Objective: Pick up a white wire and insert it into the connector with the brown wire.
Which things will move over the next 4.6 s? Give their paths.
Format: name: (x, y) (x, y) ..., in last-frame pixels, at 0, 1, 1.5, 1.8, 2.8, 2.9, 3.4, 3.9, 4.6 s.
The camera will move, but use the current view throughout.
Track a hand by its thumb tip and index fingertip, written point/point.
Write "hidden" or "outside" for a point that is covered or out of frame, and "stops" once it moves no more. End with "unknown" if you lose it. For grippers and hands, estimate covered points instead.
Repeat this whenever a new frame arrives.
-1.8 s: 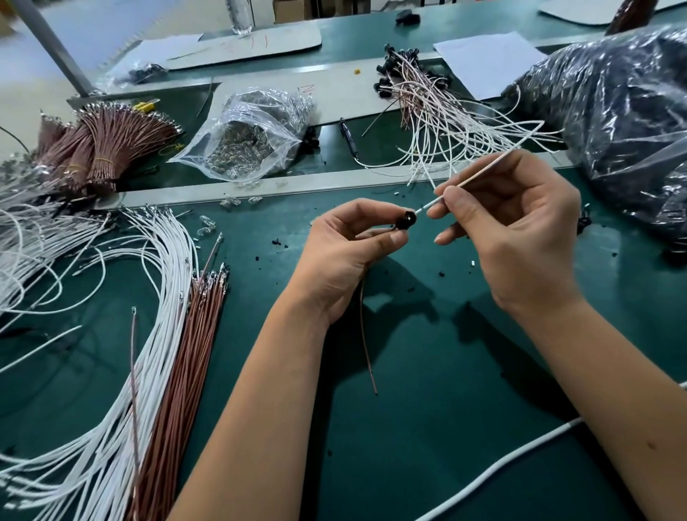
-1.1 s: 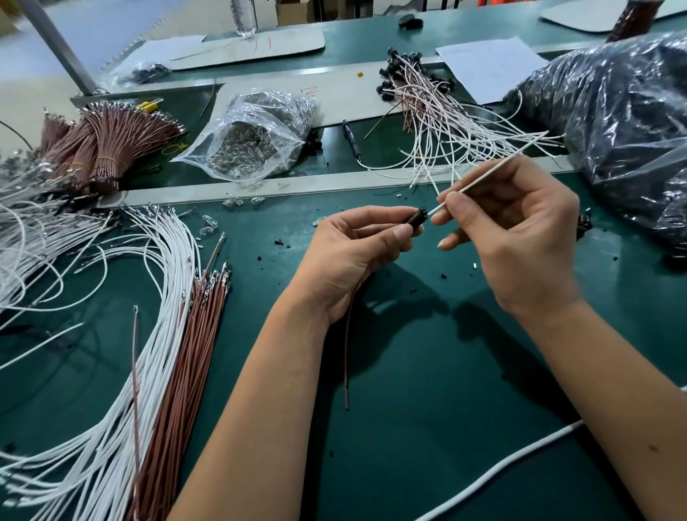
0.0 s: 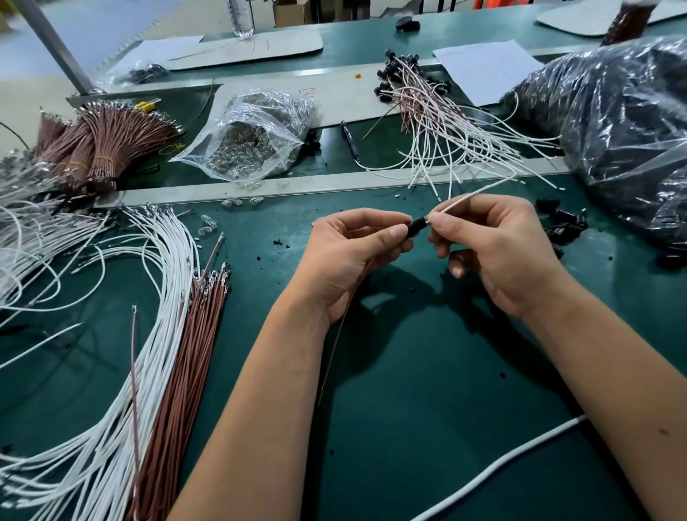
small black connector: (416, 226) (402, 216) (372, 189) (375, 185) (399, 199) (399, 200) (409, 208) stops
short brown wire: (342, 319) (405, 322) (376, 303) (384, 300) (373, 319) (373, 316) (375, 313) (374, 309) (371, 303)
long white wire: (499, 183) (404, 159) (380, 128) (373, 141) (413, 357) (414, 352) (434, 364) stops
left hand: (404, 237)/(407, 226) (403, 218)/(400, 211) (369, 192)/(376, 178) (372, 188)/(380, 178) (397, 210)/(393, 196) (400, 215)/(395, 196) (410, 236)/(398, 210) (410, 237)/(399, 210) (412, 237)/(405, 207)
right hand: (431, 220)/(433, 225) (407, 226)/(415, 245) (390, 288)/(411, 306) (398, 291)/(413, 306) (391, 293)/(407, 304) (390, 275)/(398, 283) (402, 236)/(406, 244) (404, 243)/(404, 243) (400, 237)/(395, 237)

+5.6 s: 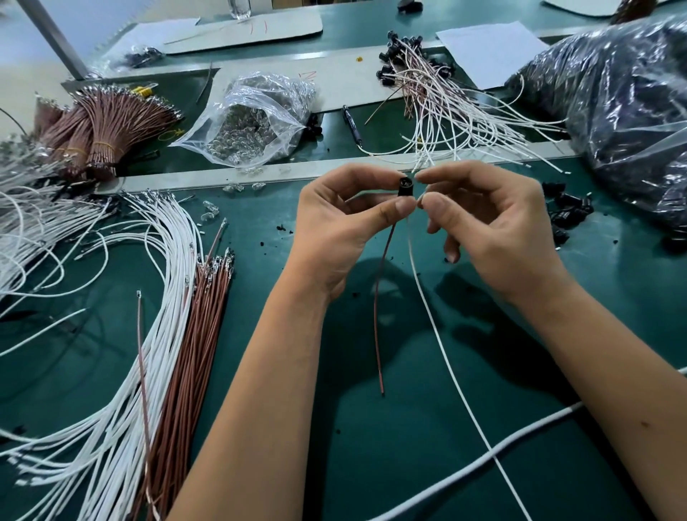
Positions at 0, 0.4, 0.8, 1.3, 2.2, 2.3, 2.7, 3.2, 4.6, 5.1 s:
small black connector: (406, 187) (415, 203) (420, 196) (420, 196) (413, 204) (413, 204) (414, 202) (416, 201) (402, 201) (228, 189)
short brown wire: (377, 288) (376, 294) (380, 287) (395, 288) (421, 290) (423, 288) (428, 286) (428, 288) (444, 302) (310, 282)
long white wire: (440, 344) (443, 354) (443, 353) (444, 353) (451, 352) (453, 352) (459, 351) (458, 352) (476, 346) (400, 330)
left hand: (412, 212)/(397, 189) (416, 229)/(400, 203) (409, 229)/(400, 207) (416, 225)/(397, 205) (419, 225)/(393, 207) (418, 223)/(391, 207) (414, 222)/(388, 206) (412, 221)/(406, 212) (407, 221)/(393, 202) (235, 194)/(235, 191)
right hand: (424, 198)/(422, 183) (412, 215)/(417, 200) (416, 209)/(423, 194) (417, 209)/(422, 194) (404, 216)/(413, 197) (403, 214)/(412, 194) (407, 211)/(413, 188) (409, 211)/(414, 189) (408, 194)/(406, 202) (259, 190)/(250, 171)

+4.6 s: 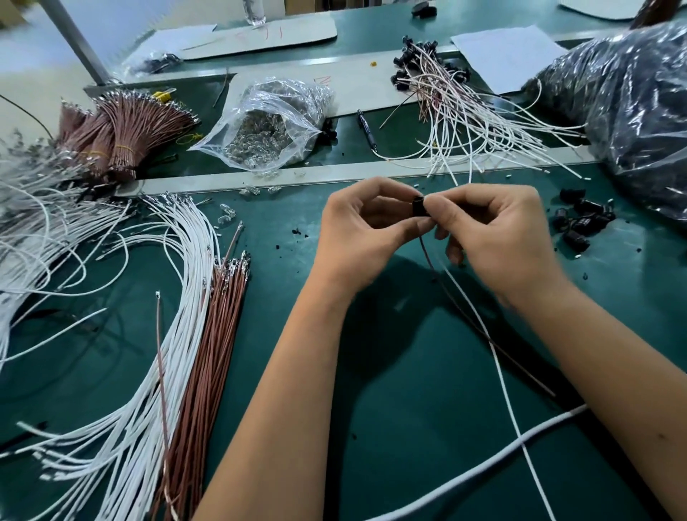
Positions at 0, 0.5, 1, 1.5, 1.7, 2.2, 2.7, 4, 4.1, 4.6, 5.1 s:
small black connector: (420, 206) (247, 193) (349, 177) (426, 210) (428, 218) (431, 223) (435, 229) (433, 229) (432, 230) (435, 210) (447, 109)
short brown wire: (462, 309) (326, 286) (351, 281) (367, 305) (361, 310) (352, 318) (349, 318) (352, 320) (351, 320) (361, 321) (436, 198)
long white wire: (495, 354) (418, 336) (415, 353) (371, 370) (365, 375) (349, 383) (337, 380) (338, 370) (339, 370) (351, 362) (446, 303)
small clear plastic cap: hidden hidden (373, 155) (437, 206) (435, 215) (438, 221) (443, 228) (440, 226) (437, 227) (441, 206) hidden
left hand: (424, 226)/(411, 207) (253, 197)/(254, 195) (348, 189)/(350, 185) (419, 222)/(427, 209) (418, 230)/(428, 214) (416, 231)/(428, 219) (421, 235)/(424, 226) (428, 243)/(425, 229) (428, 243)/(425, 229) (431, 223)/(425, 216) (455, 123)/(438, 127)
right hand: (427, 200)/(424, 208) (275, 193)/(267, 175) (376, 153)/(371, 150) (441, 207)/(438, 201) (441, 212)/(438, 210) (442, 220)/(440, 217) (446, 231)/(446, 229) (442, 228)/(446, 235) (441, 230)/(446, 238) (446, 206)/(437, 208) (428, 194)/(427, 211)

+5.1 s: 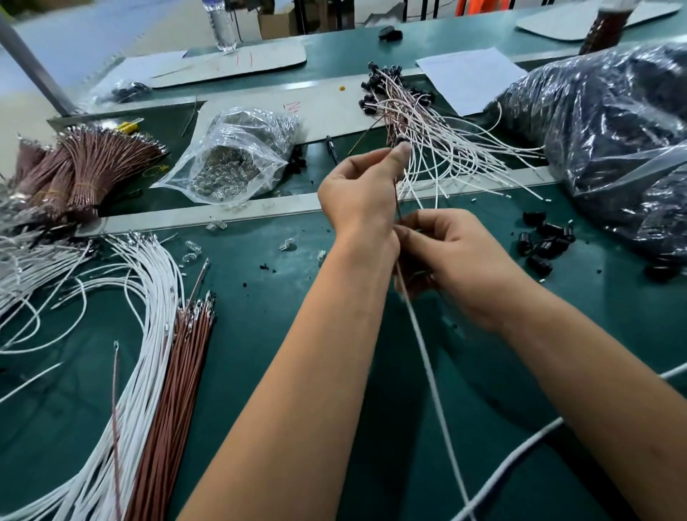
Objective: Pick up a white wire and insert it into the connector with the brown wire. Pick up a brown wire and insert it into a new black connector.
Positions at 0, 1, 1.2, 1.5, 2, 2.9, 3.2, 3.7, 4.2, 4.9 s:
long white wire: (418, 333) (449, 138) hidden hidden hidden hidden hidden hidden hidden hidden
short brown wire: hidden hidden hidden hidden hidden (286, 216) (339, 181) (504, 214) (510, 211) (515, 212)
left hand: (413, 156)/(396, 162) (520, 197)/(503, 199) (558, 271)/(536, 244) (521, 258)/(522, 235) (170, 291)/(164, 281) (277, 254)/(263, 245) (358, 219)/(342, 216) (391, 264)/(375, 252) (385, 265)/(371, 244) (390, 256)/(381, 239)
right hand: (390, 228)/(389, 245) (463, 107)/(457, 106) (505, 127)/(500, 127) (522, 157)/(515, 155) (197, 326)/(241, 327) (291, 147)/(300, 153) (367, 243)/(376, 257) (415, 233)/(415, 231) (422, 229)/(427, 227) (421, 230)/(427, 229)

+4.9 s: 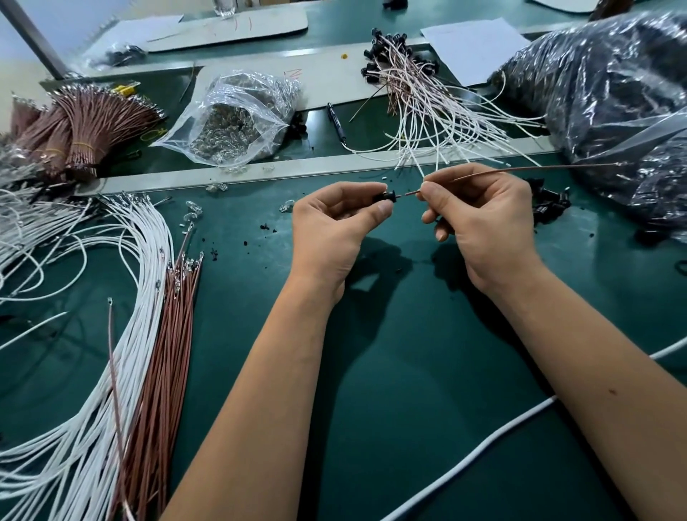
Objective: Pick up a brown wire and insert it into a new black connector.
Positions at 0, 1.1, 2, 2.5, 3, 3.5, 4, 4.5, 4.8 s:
small black connector: (385, 197) (392, 196) (400, 195) (402, 193) (402, 196) (404, 196) (396, 202) (389, 200) (384, 200)
short brown wire: (513, 169) (505, 172) (507, 172) (504, 174) (511, 169) (508, 172) (469, 169) (393, 156) (347, 134)
left hand: (390, 214)/(381, 197) (397, 214)/(384, 196) (397, 207)/(385, 197) (403, 209)/(388, 194) (401, 212)/(389, 194) (401, 213)/(393, 191) (406, 214)/(386, 206) (388, 194)/(372, 180) (384, 195)/(379, 188)
right hand: (421, 189)/(427, 187) (424, 189)/(432, 187) (417, 189)/(432, 186) (419, 189)/(434, 187) (417, 192)/(430, 193) (419, 184)/(429, 190) (424, 175)/(427, 195) (406, 178)/(408, 206) (385, 214)/(395, 227)

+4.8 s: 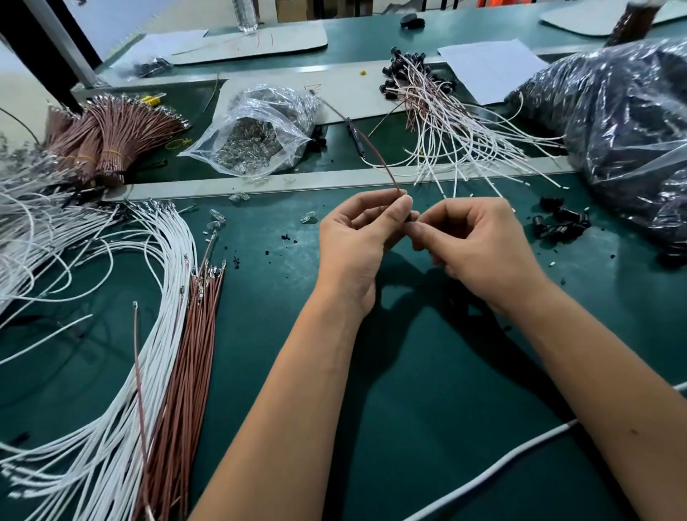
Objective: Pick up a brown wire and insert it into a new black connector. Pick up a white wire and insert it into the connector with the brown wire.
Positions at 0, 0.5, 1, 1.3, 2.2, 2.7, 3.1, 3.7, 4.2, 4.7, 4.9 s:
small black connector: (407, 215) (261, 192) (85, 249) (96, 259) (368, 225) (410, 216) (399, 233) (409, 235) (411, 218) (408, 212) (408, 212)
short brown wire: (374, 150) (307, 251) (150, 325) (152, 333) (336, 306) (391, 304) (374, 320) (352, 313) (410, 311) (444, 309) (445, 308)
long white wire: hidden hidden hidden hidden (399, 150) (435, 203) (517, 164) (543, 151) (415, 147) (402, 161) (397, 163)
left hand: (407, 210)/(403, 203) (261, 179)/(252, 175) (84, 231)/(78, 230) (99, 240)/(90, 236) (372, 215)/(370, 211) (419, 214)/(414, 210) (409, 252)/(393, 221) (415, 254)/(402, 235) (412, 223)/(403, 216) (399, 214)/(403, 207) (398, 216)/(405, 207)
right hand: (407, 229)/(417, 243) (361, 317)/(376, 324) (184, 288)/(220, 281) (169, 265)/(176, 251) (408, 94)/(410, 110) (423, 244)/(433, 260) (471, 199)/(479, 188) (485, 183)/(495, 176) (421, 226)/(422, 233) (427, 241)/(414, 246) (426, 241)/(413, 248)

